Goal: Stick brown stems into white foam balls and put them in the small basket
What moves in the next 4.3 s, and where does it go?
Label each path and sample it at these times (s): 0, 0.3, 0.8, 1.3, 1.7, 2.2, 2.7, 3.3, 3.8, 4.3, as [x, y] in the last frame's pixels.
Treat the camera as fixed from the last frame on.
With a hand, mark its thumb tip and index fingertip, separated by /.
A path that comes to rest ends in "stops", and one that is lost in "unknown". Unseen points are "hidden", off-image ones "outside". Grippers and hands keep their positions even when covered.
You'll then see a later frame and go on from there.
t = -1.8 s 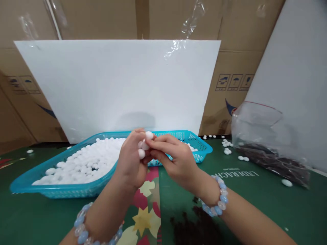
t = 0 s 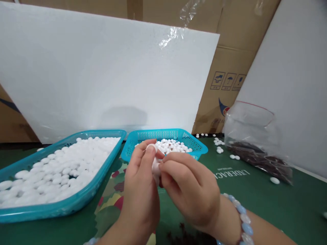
handful of white foam balls: [155, 165] [155, 163] [154, 161] [159, 172] [164, 163] [164, 164] [166, 170] [165, 174] [167, 177] [166, 176]
small brown stem: hidden hidden [173, 154] [174, 154] [175, 153] [176, 153] [184, 155] [184, 166] [183, 169] [184, 172]
left hand: [155, 146]/[155, 142] [152, 143]/[156, 143] [151, 139]/[154, 134] [162, 143]/[165, 147] [169, 146]/[166, 137] [168, 142]/[169, 149] [167, 148]/[170, 145] [173, 150]/[171, 159] [177, 158]/[169, 168] [182, 157]/[170, 172]
right hand: [164, 166]/[155, 173] [160, 161]/[159, 168] [173, 152]/[167, 150] [169, 153]/[162, 160] [175, 145]/[174, 149] [174, 150]/[185, 144] [186, 154]/[188, 155] [185, 162]/[188, 173] [184, 164]/[188, 172] [188, 164]/[189, 178]

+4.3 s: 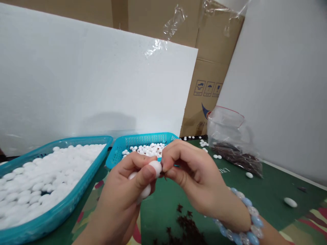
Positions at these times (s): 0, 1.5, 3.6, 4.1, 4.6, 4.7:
handful of white foam balls: [147, 180] [133, 165] [87, 164] [96, 164] [111, 156] [109, 156]
left hand: [161, 160]/[151, 176] [156, 161]/[144, 161] [47, 147]/[83, 158] [99, 152]/[92, 155] [112, 142]/[115, 143] [110, 140]/[117, 143]
right hand: [168, 167]/[167, 180] [158, 163]/[138, 167] unknown

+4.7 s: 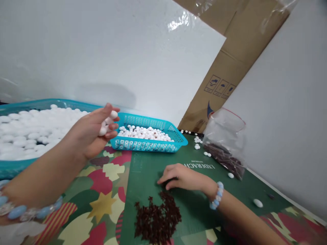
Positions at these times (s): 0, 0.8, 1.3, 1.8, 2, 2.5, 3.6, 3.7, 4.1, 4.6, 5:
handful of white foam balls: [108, 122] [113, 133] [128, 136] [131, 140] [136, 142] [138, 144] [147, 152] [147, 151] [148, 154] stops
white foam ball: hidden hidden [178, 143] [187, 141] [185, 138] hidden [146, 207] stops
small brown stem: hidden hidden hidden [162, 142] [164, 141] hidden hidden hidden [176, 138] [183, 143] [183, 156]
left hand: [111, 106]/[118, 111] [127, 125]/[133, 116] [144, 135]/[144, 127] [148, 126]/[151, 126] [154, 129]/[156, 129] [155, 129]/[157, 132] [168, 138]/[163, 144] [167, 137]/[164, 142] [164, 137]/[166, 134] [164, 138]/[169, 134] [168, 142]/[168, 140]
right hand: [164, 188]/[158, 185] [152, 139]/[145, 139] [160, 146]/[153, 147] [165, 144]/[165, 136] [163, 142]/[171, 122] [160, 144]/[170, 126] [165, 137]/[174, 119] [166, 138]/[172, 116] [177, 136]/[182, 114] [181, 145]/[183, 147] [181, 150]/[179, 149]

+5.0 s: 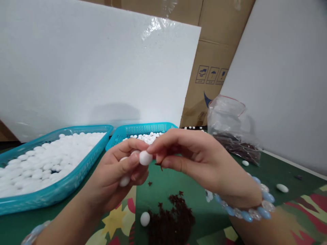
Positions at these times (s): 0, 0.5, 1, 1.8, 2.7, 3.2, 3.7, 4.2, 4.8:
handful of white foam balls: [129, 170] [127, 166] [123, 171] [122, 171] [120, 165] [107, 149] [121, 148] [129, 151] [97, 148]
white foam ball: hidden hidden hidden hidden hidden [144, 223] [156, 142] hidden hidden
small brown stem: [159, 165] [158, 164] [155, 170] [156, 168] [152, 162] [121, 137] hidden hidden hidden
small brown stem: [150, 184] [150, 184] [150, 184] [150, 184] [150, 184] [150, 184] [150, 184] [150, 184] [138, 173]
left hand: [148, 152]/[149, 150] [148, 158]/[145, 153] [147, 168]/[140, 162] [146, 167]/[148, 166] [144, 163]/[149, 167] [117, 135]/[124, 130] [139, 143]/[133, 138] [144, 145]/[138, 149] [94, 126]/[102, 132]

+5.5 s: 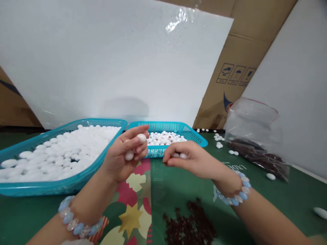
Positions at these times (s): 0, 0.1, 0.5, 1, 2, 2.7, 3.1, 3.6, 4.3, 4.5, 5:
handful of white foam balls: [134, 148] [138, 149] [148, 154] [150, 156] [150, 158] [149, 156] [146, 156] [149, 160] [145, 155] [144, 153] [126, 152]
white foam ball: [183, 155] [189, 151] [198, 155] [198, 153] [198, 156] [204, 157] [202, 157] [203, 158] [199, 155] [196, 155] hidden
white foam ball: [142, 138] [148, 143] [158, 148] [162, 143] [165, 148] [173, 154] [172, 154] [175, 158] [174, 152] [171, 152] [175, 152]
small brown stem: [166, 163] [170, 157] [171, 154] [172, 151] [173, 151] [181, 155] [180, 157] [183, 161] hidden hidden hidden
left hand: [146, 140]/[148, 128] [152, 142]/[153, 129] [164, 148]/[157, 144] [163, 140]/[163, 140] [170, 144]/[165, 143] [177, 151]/[171, 153] [172, 152]/[174, 153] [175, 158]/[179, 161] [171, 147]/[165, 164] [175, 143]/[164, 163] [128, 106]/[140, 142]
right hand: [164, 161]/[164, 166] [168, 154]/[169, 160] [173, 153]/[176, 164] [173, 147]/[175, 156] [174, 148]/[176, 156] [178, 150]/[187, 164] [175, 154]/[188, 165] [186, 160]/[193, 168] [178, 152]/[161, 142] [175, 155]/[164, 146] [182, 150]/[172, 150]

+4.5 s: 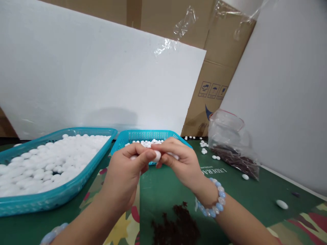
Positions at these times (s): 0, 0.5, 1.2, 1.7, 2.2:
handful of white foam balls: [134, 158] [119, 158] [123, 159] [128, 161] [131, 160]
white foam ball: [156, 156] [160, 156] [173, 135] [159, 178] [160, 212]
left hand: [159, 148]/[151, 165] [122, 119]/[131, 148] [133, 126]/[134, 142] [133, 131]/[137, 146] [134, 151]/[134, 144]
right hand: [159, 158]/[150, 150] [165, 154]/[158, 154] [172, 138]/[175, 135] [145, 193]/[156, 185] [157, 238]/[151, 225]

